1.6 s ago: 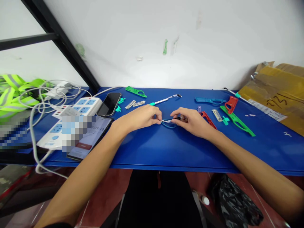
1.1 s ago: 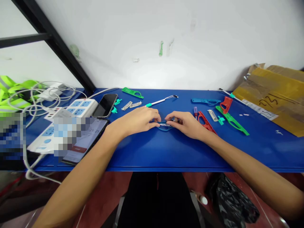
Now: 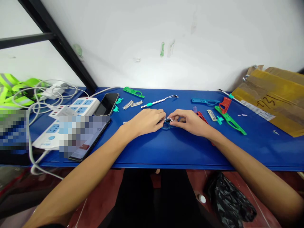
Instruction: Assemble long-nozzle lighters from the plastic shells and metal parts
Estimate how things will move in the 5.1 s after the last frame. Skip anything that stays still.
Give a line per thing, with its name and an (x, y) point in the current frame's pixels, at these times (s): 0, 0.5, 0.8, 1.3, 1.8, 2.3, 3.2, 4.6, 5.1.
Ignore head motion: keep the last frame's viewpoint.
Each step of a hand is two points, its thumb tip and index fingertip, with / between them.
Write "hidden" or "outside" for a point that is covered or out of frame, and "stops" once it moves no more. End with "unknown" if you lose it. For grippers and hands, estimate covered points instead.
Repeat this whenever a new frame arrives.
metal nozzle tube with teal collar and wires: (164, 120) (165, 121) (165, 121) (165, 120) (164, 121) (158, 122) (154, 123) stops
left hand: (162, 120)/(160, 122) (163, 120)/(160, 123) (162, 121)/(160, 122) (162, 120)/(161, 121) (163, 120)/(162, 122) (163, 125)/(162, 121) (152, 124)/(152, 124) (153, 124)/(153, 125) (155, 124)/(153, 125)
right hand: (169, 124)/(168, 121) (171, 125)/(174, 125) (172, 125)/(174, 125) (172, 123)/(173, 124) (173, 123)/(173, 124) (173, 123)/(173, 124) (172, 125)/(174, 125) (174, 125)/(173, 128) (175, 127)/(172, 128)

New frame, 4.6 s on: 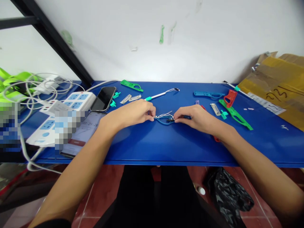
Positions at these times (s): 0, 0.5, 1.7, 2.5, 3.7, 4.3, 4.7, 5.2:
metal nozzle tube with teal collar and wires: (155, 118) (153, 119) (145, 119) (161, 114) (159, 117) (158, 117) (134, 122) (162, 116)
left hand: (153, 119)/(152, 121) (155, 119)/(153, 120) (158, 112)/(158, 114) (158, 114)/(156, 116) (154, 120)/(157, 119) (161, 122)/(157, 117) (165, 120)/(164, 116) (160, 116)/(161, 118)
right hand: (175, 120)/(174, 123) (176, 122)/(172, 124) (172, 113)/(166, 111) (176, 114)/(165, 112) (176, 115)/(167, 115) (170, 119)/(165, 114) (167, 116)/(163, 116) (166, 116)/(164, 117)

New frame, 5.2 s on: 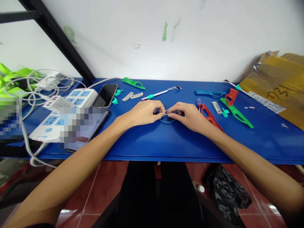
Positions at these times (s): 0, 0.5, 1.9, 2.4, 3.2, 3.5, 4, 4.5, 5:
left hand: (162, 114)/(162, 115) (161, 115)/(162, 116) (163, 119)/(164, 121) (162, 121)/(163, 121) (164, 120)/(163, 121) (164, 120)/(161, 121) (161, 120)/(162, 121) (162, 120)/(163, 121) (164, 119)/(162, 120)
right hand: (168, 114)/(166, 115) (169, 115)/(167, 115) (174, 120)/(169, 121) (173, 120)/(168, 123) (172, 121)/(169, 123) (171, 122)/(170, 124) (171, 122)/(163, 120) stops

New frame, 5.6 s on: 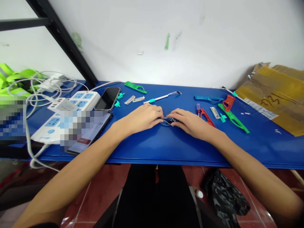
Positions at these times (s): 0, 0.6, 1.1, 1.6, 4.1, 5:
metal nozzle tube with teal collar and wires: (163, 120) (161, 118) (148, 118) (152, 119) (152, 125) (152, 125)
clear lighter fuel tank: (130, 100) (130, 100) (130, 100) (130, 100) (144, 92) (163, 103)
small pink plastic lever: (242, 113) (242, 113) (242, 113) (242, 113) hidden (171, 103)
left hand: (163, 120)/(161, 121) (162, 115)/(158, 116) (156, 111)/(154, 114) (156, 119)/(154, 119) (148, 92)/(148, 90) (166, 108)/(166, 102)
right hand: (171, 124)/(164, 120) (171, 124)/(165, 112) (171, 123)/(165, 107) (171, 123)/(164, 112) (255, 89)/(248, 87) (168, 101)/(169, 99)

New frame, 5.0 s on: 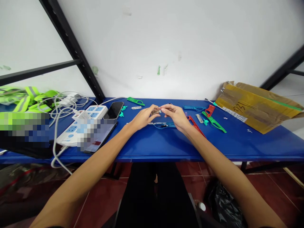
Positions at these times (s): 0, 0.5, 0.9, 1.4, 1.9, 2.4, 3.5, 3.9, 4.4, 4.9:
clear lighter fuel tank: (157, 111) (157, 112) (156, 113) (156, 113) (157, 113) (165, 105) (172, 120) stops
small pink plastic lever: (161, 110) (160, 110) (160, 112) (159, 110) (159, 110) (167, 101) (168, 120) (168, 119) (167, 121) (167, 121)
left hand: (160, 115)/(160, 111) (160, 115)/(160, 112) (159, 115)/(159, 112) (157, 113)/(157, 113) (159, 114)/(159, 112) (167, 108)/(164, 107) (163, 120)/(163, 121) stops
right hand: (160, 109)/(161, 108) (160, 110)/(160, 109) (159, 112)/(159, 112) (159, 110)/(159, 112) (160, 110)/(159, 112) (167, 101)/(164, 106) (168, 123)/(171, 122) stops

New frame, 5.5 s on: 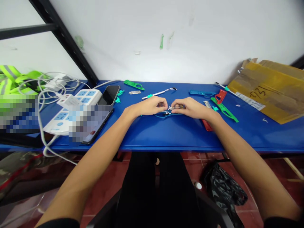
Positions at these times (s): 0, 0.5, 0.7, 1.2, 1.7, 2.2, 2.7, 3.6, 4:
metal nozzle tube with teal collar and wires: (155, 114) (155, 114) (155, 114) (155, 114) (155, 114) (149, 112) stops
clear lighter fuel tank: (175, 108) (175, 109) (174, 108) (173, 107) (173, 109) (173, 109) (173, 109) (171, 111) (169, 112)
left hand: (166, 108)/(166, 110) (167, 109)/(166, 111) (166, 109)/(166, 111) (165, 109)/(167, 110) (164, 107)/(166, 107) (149, 112)/(151, 114) (149, 114)/(150, 116) (149, 115)/(150, 116) (149, 115)/(153, 114)
right hand: (171, 112)/(172, 111) (171, 112)/(172, 111) (170, 111)/(171, 110) (170, 110)/(169, 109) (169, 111)/(169, 110) (170, 111)/(169, 110) (169, 112)/(168, 112) (169, 112)/(165, 112) (169, 113)/(166, 113)

